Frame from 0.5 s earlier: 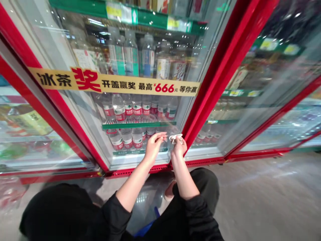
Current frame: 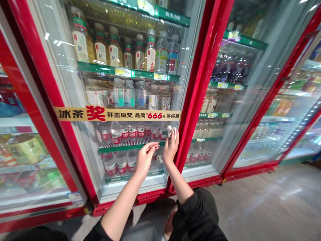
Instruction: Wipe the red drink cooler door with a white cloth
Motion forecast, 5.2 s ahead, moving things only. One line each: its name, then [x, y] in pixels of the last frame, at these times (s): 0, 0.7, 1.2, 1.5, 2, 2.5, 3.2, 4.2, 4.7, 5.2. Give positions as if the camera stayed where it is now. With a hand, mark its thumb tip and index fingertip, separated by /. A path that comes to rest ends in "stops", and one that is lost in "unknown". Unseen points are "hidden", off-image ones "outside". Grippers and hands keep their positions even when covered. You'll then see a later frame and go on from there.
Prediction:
white cloth: [170, 131] [175, 109] [181, 92] [178, 90] [178, 81] [181, 64] [188, 13] outside outside outside
red-framed glass cooler door: [125, 104] [125, 104] [125, 104] [125, 104] [125, 104] [125, 104] [125, 104] [125, 104] [125, 104] outside
left hand: [156, 146]/[158, 144] [148, 120]/[153, 118] [151, 115]/[161, 110] [152, 115]/[159, 109] [155, 112]/[158, 109] [158, 99]/[159, 95] [168, 43]/[178, 20] outside outside unknown
right hand: [169, 138]/[171, 129] [175, 116]/[177, 104] [180, 97]/[184, 86] [181, 99]/[178, 85] [180, 92]/[179, 73] [183, 77]/[185, 54] [189, 34]/outside outside outside outside

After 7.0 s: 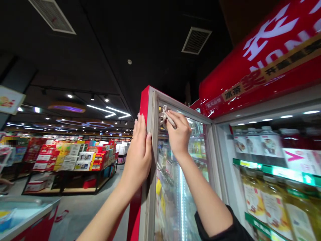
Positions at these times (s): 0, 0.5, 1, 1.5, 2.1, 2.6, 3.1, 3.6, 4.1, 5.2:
white cloth: [166, 116] [149, 126] [148, 128] [153, 127] [155, 125] [161, 126] [163, 124] [166, 125] [172, 124] [181, 131]
red-framed glass cooler door: [176, 181] [167, 179] [169, 175] [175, 171] [179, 171] [181, 175] [178, 173] [178, 172] [178, 177] [178, 176]
left hand: [150, 135]/[145, 114] [139, 139]/[139, 123] [138, 144]/[143, 130] [151, 143]/[157, 131] [150, 144]/[157, 131] [148, 145]/[155, 133] [148, 146]/[156, 133] [148, 145]/[155, 135] [162, 144]/[167, 132] [164, 142]/[170, 133]
right hand: [168, 118]/[161, 112] [154, 127]/[146, 121] [152, 128]/[145, 122] [158, 131]/[151, 125] [158, 128]/[154, 121] [161, 130]/[158, 122] [163, 130]/[161, 121] [172, 129]/[164, 124] [177, 128]/[171, 123] [186, 133]/[180, 128]

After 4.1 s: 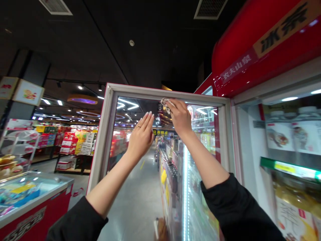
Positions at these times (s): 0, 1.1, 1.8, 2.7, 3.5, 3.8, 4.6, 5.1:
white cloth: [166, 105] [179, 115] [181, 111] [193, 113] [210, 115] [213, 109] [196, 121] [200, 120]
red-framed glass cooler door: [166, 177] [166, 176] [166, 174] [163, 166] [160, 162] [160, 162] [159, 160] [161, 159]
left hand: [150, 131]/[155, 114] [153, 130]/[159, 116] [168, 138]/[173, 123] stops
right hand: [173, 110]/[163, 103] [186, 118]/[177, 111] [190, 115]/[180, 108] [201, 116]/[192, 111] [214, 119]/[206, 112] [216, 117]/[208, 109] [205, 127]/[195, 120] [208, 126]/[198, 118]

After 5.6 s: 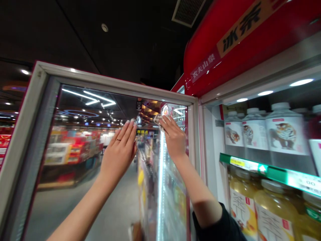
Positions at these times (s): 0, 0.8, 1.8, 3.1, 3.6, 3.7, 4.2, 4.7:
white cloth: [160, 120] [157, 120] [114, 117] [75, 103] [78, 100] [73, 102] [70, 111] [69, 116]
red-framed glass cooler door: [120, 171] [121, 178] [114, 188] [96, 180] [92, 181] [90, 183] [94, 185] [95, 190]
left hand: [134, 141]/[138, 124] [132, 142]/[138, 123] [61, 149]/[62, 125] [36, 157]/[19, 131] [39, 158]/[19, 132] [39, 157]/[19, 133] [37, 164]/[17, 141] [36, 168]/[15, 145]
right hand: [169, 127]/[159, 119] [163, 126]/[154, 118] [122, 126]/[108, 114] [80, 114]/[62, 103] [87, 112]/[70, 101] [80, 114]/[60, 103] [81, 123]/[61, 114] [82, 127]/[57, 117]

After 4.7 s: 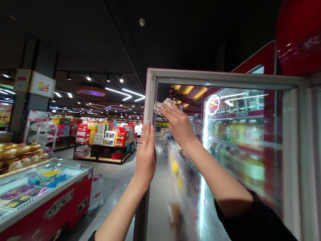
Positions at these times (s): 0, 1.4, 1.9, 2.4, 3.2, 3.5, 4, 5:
white cloth: [163, 106] [189, 112] [188, 115] [198, 113] [204, 121] [218, 117] [237, 120] [257, 120]
red-framed glass cooler door: [216, 167] [214, 166] [215, 167] [213, 165] [215, 166] [216, 169] [215, 166] [219, 177]
left hand: [148, 145]/[153, 127] [148, 145]/[155, 127] [148, 145]/[155, 127] [154, 143]/[164, 127] [178, 151]/[195, 140] [180, 152]/[197, 142] [197, 155]/[214, 142] [221, 164]/[235, 144]
right hand: [171, 116]/[156, 107] [195, 124]/[179, 113] [195, 127]/[179, 117] [204, 126]/[190, 115] [211, 133]/[198, 123] [227, 128]/[214, 118] [244, 132]/[230, 120] [262, 133]/[249, 120]

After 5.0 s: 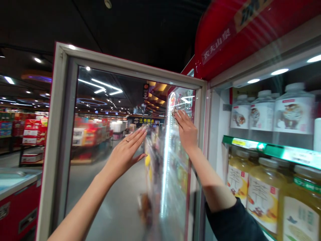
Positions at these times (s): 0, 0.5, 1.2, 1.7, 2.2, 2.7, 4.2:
white cloth: [176, 113] [177, 115] [180, 117] [180, 117] [178, 120] [179, 123] [157, 122]
red-framed glass cooler door: [133, 161] [137, 164] [138, 167] [136, 171] [137, 172] [136, 169] [138, 173]
right hand: [179, 123]/[170, 113] [179, 123]/[173, 115] [185, 124]/[178, 117] [184, 125]/[176, 116] [184, 129]/[175, 119] [186, 131]/[176, 122] [163, 131]/[152, 123]

